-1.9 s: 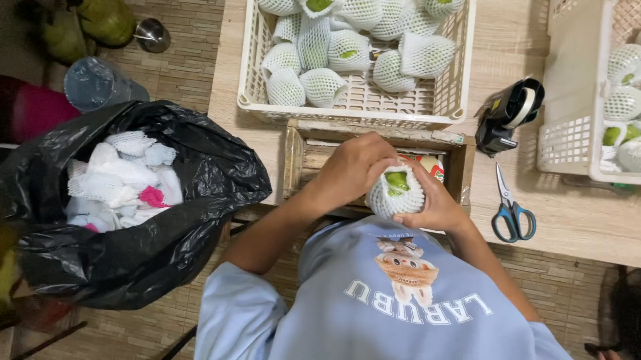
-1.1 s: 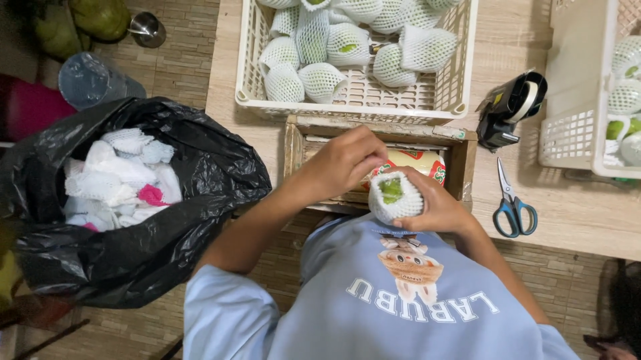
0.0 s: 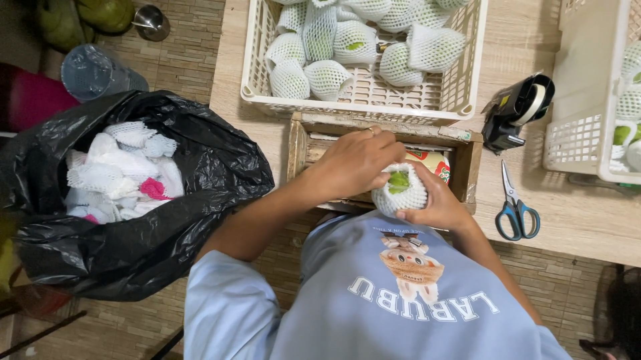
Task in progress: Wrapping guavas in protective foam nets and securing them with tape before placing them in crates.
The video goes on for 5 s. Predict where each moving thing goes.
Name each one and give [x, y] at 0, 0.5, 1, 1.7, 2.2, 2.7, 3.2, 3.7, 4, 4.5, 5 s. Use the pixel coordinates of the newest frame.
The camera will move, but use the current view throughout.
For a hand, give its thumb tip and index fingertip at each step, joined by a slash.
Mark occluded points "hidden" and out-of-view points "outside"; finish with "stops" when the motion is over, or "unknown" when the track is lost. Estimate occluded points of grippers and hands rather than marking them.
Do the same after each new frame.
guava in white foam net and cling film: [400, 191] [401, 189] [404, 191] [402, 201] [410, 196] [416, 192] [417, 198] [426, 184] [418, 171] [404, 185] [401, 182]
left hand: [386, 176]/[396, 160] [400, 159]/[397, 158] [395, 189]/[401, 177] [404, 173]/[410, 171] [410, 158]/[409, 157] [396, 168]/[408, 174] [400, 170]/[397, 171] [400, 160]/[414, 157] [393, 142]/[400, 138] [413, 158]/[418, 157] [401, 181]/[420, 165]
right hand: [397, 217]/[397, 167] [397, 211]/[398, 165] [402, 211]/[403, 169] [406, 225]/[399, 175] [422, 220]/[400, 168] [444, 194]/[403, 165] [435, 200]/[398, 178] [485, 178]/[417, 148] [417, 206]/[458, 174] [475, 152]/[465, 151] [430, 163]/[410, 129]

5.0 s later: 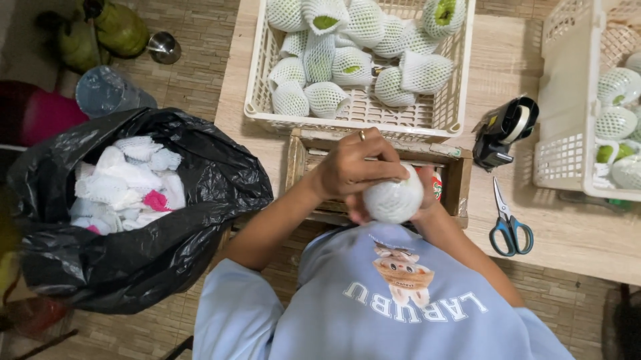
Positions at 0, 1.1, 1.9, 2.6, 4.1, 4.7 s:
guava in white foam net and cling film: [393, 193] [456, 171] [537, 66] [526, 69] [499, 79] [460, 79]
left hand: [390, 188]/[408, 174] [433, 173]/[439, 188] [531, 77]/[527, 83] [521, 82]/[515, 76] [497, 88]/[466, 62] [464, 96]/[434, 65]
right hand: [421, 176]/[402, 145] [434, 200]/[492, 156] [493, 145]/[492, 148] [485, 163]/[482, 174] [507, 107]/[501, 124] [473, 109]/[469, 121]

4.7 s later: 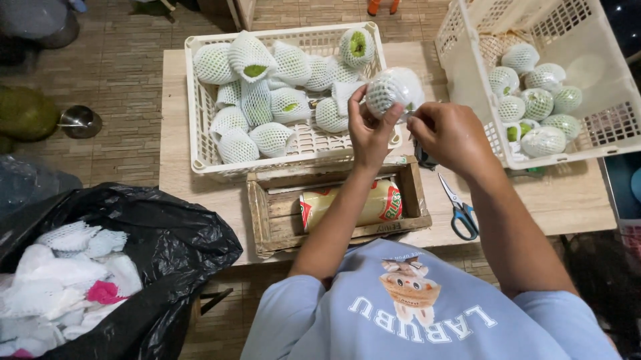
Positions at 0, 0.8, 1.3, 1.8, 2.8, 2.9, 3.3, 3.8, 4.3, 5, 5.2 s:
guava in white foam net and cling film: [395, 95] [366, 105] [374, 115] [387, 127] [394, 161] [393, 158] [393, 171] [379, 169] [387, 165] [385, 175] [382, 176]
left hand: [403, 109]/[369, 88] [366, 120]/[343, 97] [360, 122]/[352, 100] [405, 164]/[373, 124] [377, 164]/[383, 162] [377, 163]/[381, 159] [374, 156]/[372, 157] [352, 144]/[356, 140] [366, 145]/[370, 139] [373, 157]/[371, 150] [381, 164]/[380, 160]
right hand: [413, 118]/[412, 128] [390, 133]/[402, 112] [398, 133]/[403, 112] [390, 171]/[393, 113] [400, 187]/[395, 131] [398, 189]/[395, 133] [393, 197]/[402, 145] [367, 200]/[399, 164] [424, 167]/[424, 125] [429, 185]/[408, 143] [411, 156]/[357, 159]

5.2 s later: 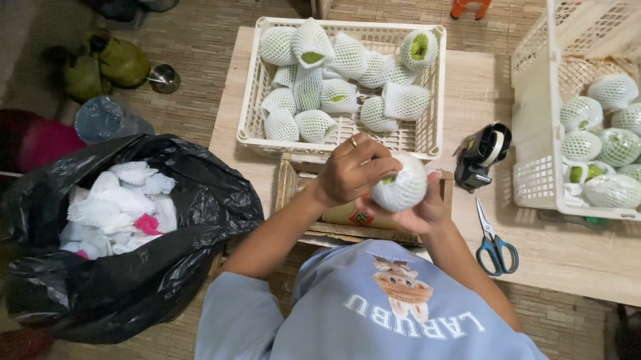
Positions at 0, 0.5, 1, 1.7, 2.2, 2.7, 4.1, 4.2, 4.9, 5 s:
guava in white foam net and cling film: [400, 182] [407, 168] [441, 179] [505, 94] [508, 106] [510, 104] [456, 139] [455, 140] [434, 140] [432, 139]
left hand: [397, 170]/[397, 166] [385, 160]/[384, 157] [427, 177]/[416, 153] [497, 99]/[493, 99] [507, 115]/[495, 109] [508, 112]/[492, 103] [465, 160]/[446, 112] [462, 156]/[444, 111] [444, 144]/[423, 115] [439, 144]/[420, 115]
right hand: [438, 170]/[382, 161] [383, 193]/[433, 150] [404, 194]/[480, 171] [483, 167]/[479, 170] [484, 174]/[491, 189] [467, 191]/[464, 194] [459, 158]/[461, 170] [458, 155]/[461, 170] [446, 153]/[447, 170] [444, 153]/[447, 170]

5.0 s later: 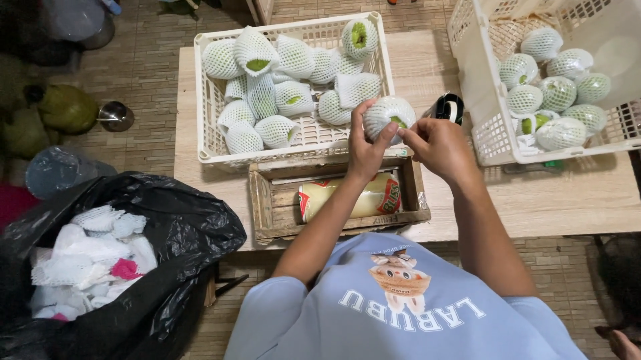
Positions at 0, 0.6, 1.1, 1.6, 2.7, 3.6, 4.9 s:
guava in white foam net and cling film: [390, 120] [410, 132] [550, 79] hidden hidden hidden hidden
left hand: [397, 123]/[374, 100] [398, 133]/[392, 103] [510, 173]/[548, 143] [277, 163]/[292, 168] [351, 187]/[350, 180] [360, 202]/[355, 185] [307, 171]/[309, 173]
right hand: [403, 131]/[410, 146] [440, 161]/[439, 121] [565, 80]/[551, 74] [520, 100]/[505, 93] [379, 194]/[389, 169] [365, 176]/[364, 178] [389, 154]/[386, 160]

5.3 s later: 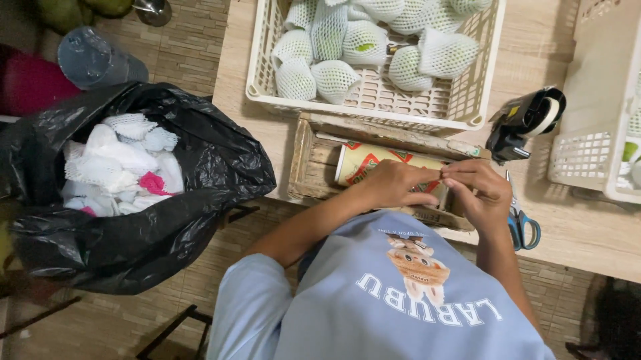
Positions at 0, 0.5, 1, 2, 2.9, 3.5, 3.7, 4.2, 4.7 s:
guava in white foam net: [335, 81] [335, 81] [337, 75] [490, 166] [442, 177] [422, 168] [419, 163] [449, 189] [410, 227]
left hand: [435, 201]/[441, 177] [439, 196]/[445, 195] [430, 192]/[430, 194] [443, 152]/[445, 156] [450, 139]/[452, 141] [450, 133]/[452, 137] [446, 132]/[450, 136] [447, 125]/[450, 127] [442, 126]/[443, 131]
right hand: [441, 180]/[445, 178] [355, 82]/[356, 52] [325, 83]/[345, 55] [503, 185]/[519, 139] [450, 182]/[461, 168] [404, 187]/[447, 152] [395, 182]/[439, 159] [470, 191]/[458, 160] [432, 243]/[421, 207]

